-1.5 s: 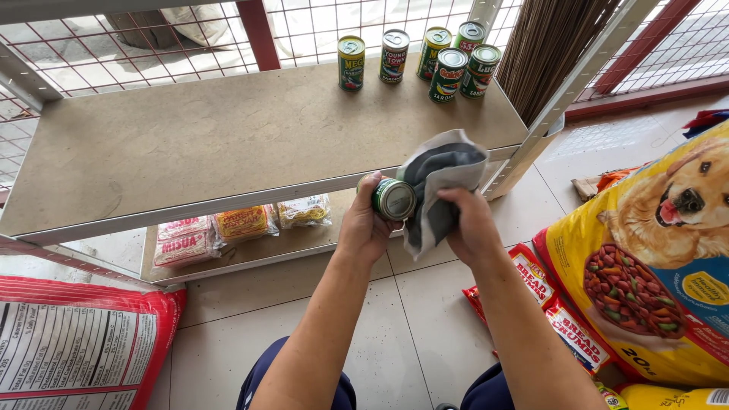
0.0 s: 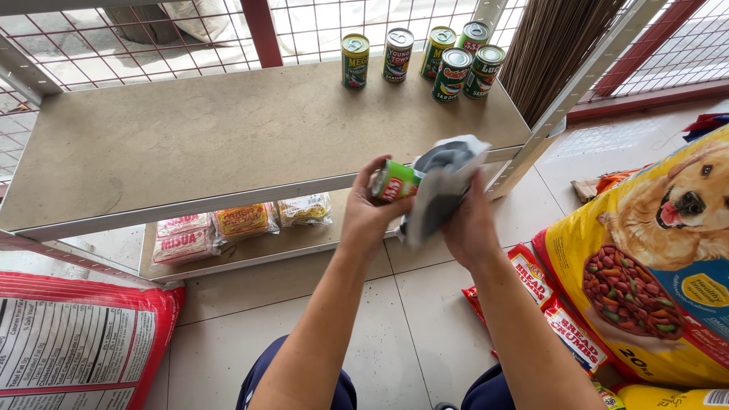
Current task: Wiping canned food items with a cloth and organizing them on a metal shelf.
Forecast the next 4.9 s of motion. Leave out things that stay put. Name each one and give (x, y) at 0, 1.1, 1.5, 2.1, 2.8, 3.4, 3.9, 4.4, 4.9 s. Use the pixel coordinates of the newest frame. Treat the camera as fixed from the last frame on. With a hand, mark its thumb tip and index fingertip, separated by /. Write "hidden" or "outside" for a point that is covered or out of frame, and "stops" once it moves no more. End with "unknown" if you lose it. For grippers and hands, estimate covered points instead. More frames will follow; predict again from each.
light green 555 sardine can: (396, 183) (373, 179) (408, 136) (401, 91) (419, 82) (444, 69) stops
dark green Lucky 7 sardine can: hidden hidden hidden hidden hidden hidden hidden outside (451, 164)
gray and white cloth: (442, 184) (484, 184) (525, 180) (543, 185) (517, 182) (498, 177) (491, 182) (490, 181) (497, 181)
left hand: (420, 204)/(387, 155) (389, 196)/(350, 154) (429, 149)/(395, 104) (405, 103)/(388, 64) (458, 73)/(469, 60) outside outside outside (437, 134)/(447, 142)
right hand: (491, 168)/(439, 167) (487, 159)/(488, 164) (534, 152)/(538, 155) (553, 151)/(547, 159) (531, 161)/(516, 161) (505, 160)/(493, 164) (497, 165)/(485, 169) (495, 165)/(484, 166) (502, 161)/(490, 154)

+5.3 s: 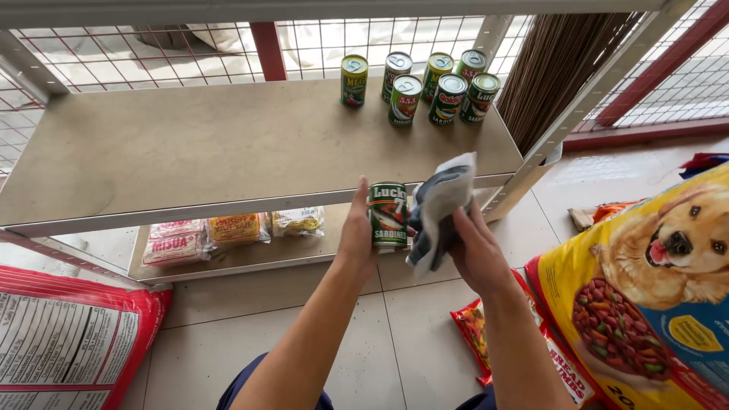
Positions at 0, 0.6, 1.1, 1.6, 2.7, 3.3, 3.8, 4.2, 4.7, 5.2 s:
dark green Lucky 7 sardine can: (387, 215) (399, 241) (390, 216) (382, 206) (375, 202) (375, 199) (369, 197) (383, 205) hidden hidden
gray and white cloth: (440, 212) (421, 210) (475, 193) (381, 214) (478, 188) (382, 217) (422, 203) (467, 186) (393, 215) (396, 223)
left hand: (353, 174)/(400, 198) (385, 190)/(416, 211) (357, 180)/(401, 192) (366, 188)/(382, 194) (355, 173)/(380, 192) (357, 181)/(384, 187) (356, 174)/(374, 186) (412, 223)/(397, 192) (395, 233)/(395, 198) (390, 237)/(390, 193)
right hand: (452, 206)/(455, 179) (409, 214)/(422, 187) (494, 174)/(483, 170) (394, 239)/(395, 186) (489, 186)/(479, 178) (392, 235)/(391, 191) (411, 209)/(422, 198) (478, 182)/(470, 177) (392, 232)/(404, 192) (392, 239)/(402, 213)

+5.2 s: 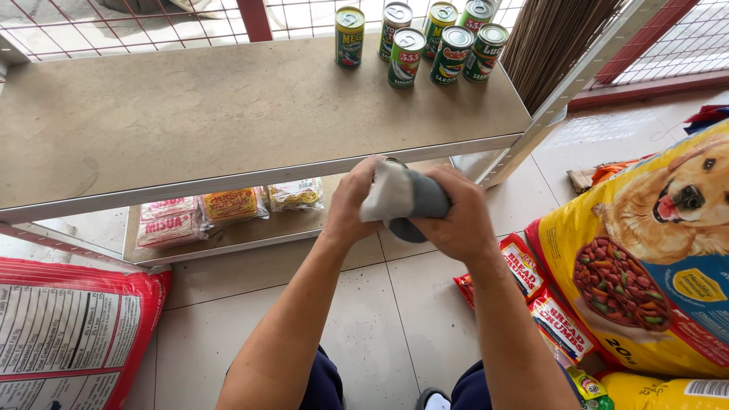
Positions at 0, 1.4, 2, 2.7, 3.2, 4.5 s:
dark green Lucky 7 sardine can: hidden (381, 178) (367, 175) (375, 171) (362, 164) (372, 168)
gray and white cloth: (402, 197) (386, 204) (483, 159) (388, 200) (418, 182) (468, 160)
left hand: (394, 212)/(393, 164) (384, 154)/(399, 162) (357, 142)/(375, 158) (385, 160)/(370, 160) (356, 140)/(345, 146) (376, 153)/(375, 157)
right hand: (398, 214)/(409, 186) (403, 210)/(390, 180) (497, 146)/(486, 147) (390, 213)/(396, 170) (410, 182)/(427, 179) (457, 158)/(465, 149)

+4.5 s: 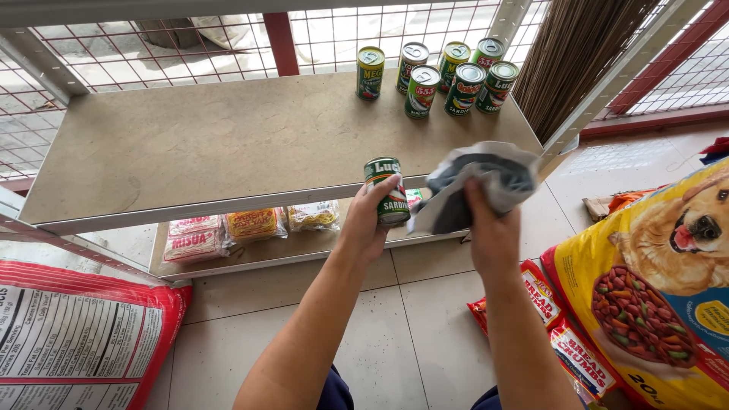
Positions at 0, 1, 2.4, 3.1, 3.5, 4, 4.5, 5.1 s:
gray and white cloth: (478, 184) (402, 217) (384, 218) (490, 182) (570, 182) (401, 220) (403, 224) (468, 179)
left hand: (392, 176)/(390, 179) (386, 175)/(383, 176) (385, 174)/(386, 175) (361, 172)/(374, 180) (369, 176)/(387, 179) (398, 186)/(394, 184) (398, 174)/(396, 176) (356, 166)/(372, 172)
right hand: (468, 182)/(476, 173) (422, 231)/(404, 192) (401, 231)/(389, 194) (504, 172)/(497, 172) (572, 182)/(574, 167) (411, 226)/(407, 190) (418, 235)/(412, 205) (435, 206)/(448, 179)

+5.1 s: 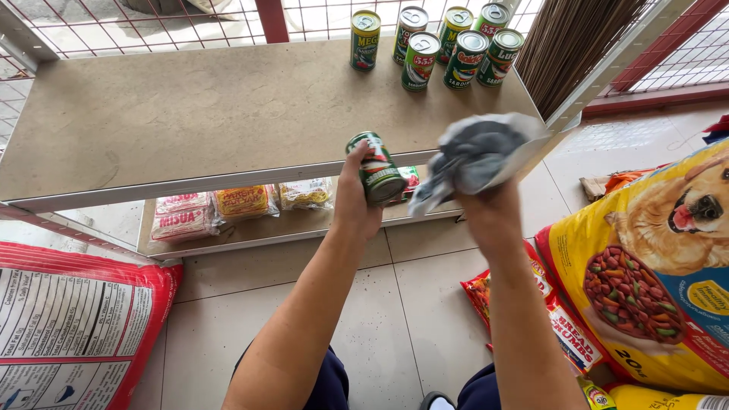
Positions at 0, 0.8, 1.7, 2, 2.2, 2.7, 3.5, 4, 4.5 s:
dark green Lucky 7 sardine can: (376, 167) (393, 168) (388, 168) (389, 167) (380, 169) (387, 175) (388, 169) (375, 166) (388, 170)
gray and white cloth: (478, 157) (402, 204) (400, 201) (404, 205) (491, 166) (473, 158) (391, 212) (517, 161) (393, 202)
left hand: (357, 142)/(374, 150) (392, 156)/(394, 154) (388, 155)/(387, 153) (393, 156)/(383, 156) (378, 147)/(383, 155) (386, 151)/(380, 158) (399, 153)/(389, 153) (361, 142)/(366, 151) (391, 165)/(380, 155)
right hand: (441, 186)/(457, 157) (409, 206)/(407, 172) (419, 208)/(407, 178) (424, 212)/(419, 189) (482, 167)/(478, 170) (446, 193)/(463, 168) (407, 207)/(391, 183) (515, 154)/(515, 156) (420, 209)/(395, 182)

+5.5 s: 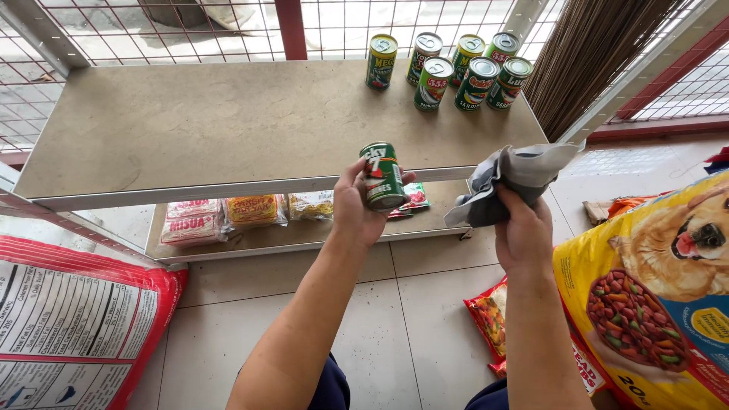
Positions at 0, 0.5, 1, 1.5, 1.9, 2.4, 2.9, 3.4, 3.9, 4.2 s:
dark green Lucky 7 sardine can: (382, 175) (396, 179) (399, 183) (392, 178) (399, 189) (389, 183) (393, 181) (435, 190) (438, 221) (430, 217)
gray and white cloth: (509, 182) (398, 219) (403, 235) (507, 180) (411, 218) (410, 225) (473, 189) (455, 189) (475, 193) (471, 183)
left hand: (358, 153)/(380, 158) (385, 168)/(392, 168) (409, 172)/(393, 158) (382, 158)/(378, 159) (401, 169)/(407, 173) (405, 163)/(393, 171) (396, 165)/(387, 165) (432, 184)/(431, 156) (420, 186)/(438, 169) (423, 188)/(417, 186)
right hand: (499, 186)/(508, 178) (418, 217)/(406, 197) (417, 219)/(412, 194) (502, 186)/(495, 174) (416, 224)/(419, 179) (433, 226)/(423, 214) (451, 196)/(455, 186) (437, 199)/(453, 173) (470, 176)/(465, 192) (463, 171)/(460, 192)

